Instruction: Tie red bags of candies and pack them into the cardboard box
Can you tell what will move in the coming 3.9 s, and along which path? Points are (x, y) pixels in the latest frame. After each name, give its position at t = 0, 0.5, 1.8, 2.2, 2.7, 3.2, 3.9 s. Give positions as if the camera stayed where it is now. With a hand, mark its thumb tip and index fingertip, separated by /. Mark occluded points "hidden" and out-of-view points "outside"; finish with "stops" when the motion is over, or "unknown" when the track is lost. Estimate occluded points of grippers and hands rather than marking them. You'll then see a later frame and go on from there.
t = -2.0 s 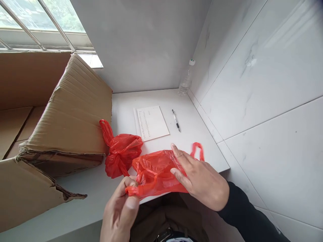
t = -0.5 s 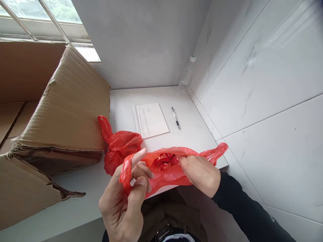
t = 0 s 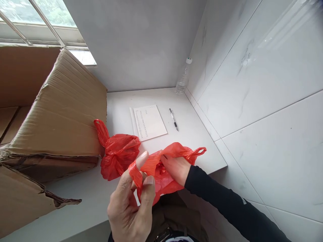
red plastic bag of candies: (167, 171) (171, 169) (166, 166) (173, 166) (181, 158) (192, 152) (192, 152)
red plastic bag of candies: (119, 154) (119, 154) (125, 158) (135, 166) (132, 167) (130, 174) (135, 177)
left hand: (148, 178)/(142, 157) (153, 175)/(145, 155) (118, 166)/(112, 160) (120, 176)/(125, 165) (117, 176)/(117, 168) (124, 184)/(128, 177) (112, 179)/(114, 177)
right hand: (166, 164)/(161, 162) (180, 159)/(175, 160) (168, 156)/(164, 157) (189, 125)/(189, 111) (180, 136)/(178, 140) (136, 182)/(129, 167) (164, 163)/(162, 164)

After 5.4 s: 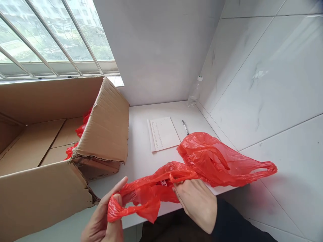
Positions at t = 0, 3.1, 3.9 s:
red plastic bag of candies: (154, 190) (150, 201) (149, 205)
right hand: (184, 187)/(179, 194) (172, 189)/(160, 177) (161, 188)/(155, 182)

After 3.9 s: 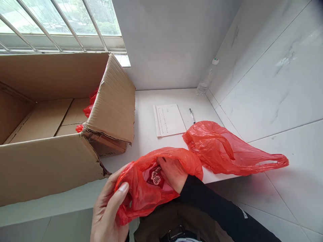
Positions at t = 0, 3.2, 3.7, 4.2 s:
red plastic bag of candies: (153, 182) (159, 178) (164, 173) (174, 167)
left hand: (127, 183)/(125, 165) (133, 181)/(136, 172) (150, 176)/(157, 171) (161, 174)/(166, 167)
right hand: (164, 169)/(158, 164) (172, 154)/(173, 153) (174, 154)/(172, 155) (175, 163)/(168, 158)

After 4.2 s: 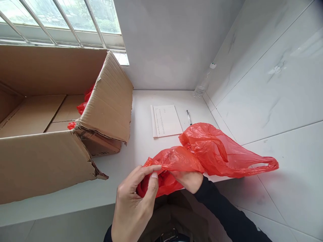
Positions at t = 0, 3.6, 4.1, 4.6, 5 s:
red plastic bag of candies: (169, 168) (160, 169) (176, 157) (168, 169) (164, 175)
right hand: (170, 164)/(163, 159) (188, 158)/(185, 159) (192, 171)/(196, 167) (184, 169)/(184, 166) (165, 156)/(163, 159)

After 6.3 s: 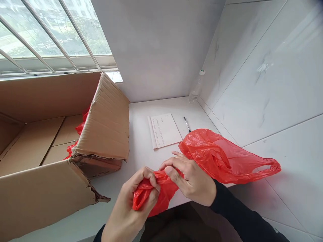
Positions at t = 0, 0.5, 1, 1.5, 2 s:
left hand: (159, 184)/(155, 190) (151, 184)/(160, 172) (151, 192)/(153, 169) (132, 193)/(136, 181) (148, 213)/(143, 184)
right hand: (167, 169)/(160, 173) (162, 179)/(163, 177) (166, 171)/(162, 167) (171, 168)/(168, 161) (166, 177)/(163, 165)

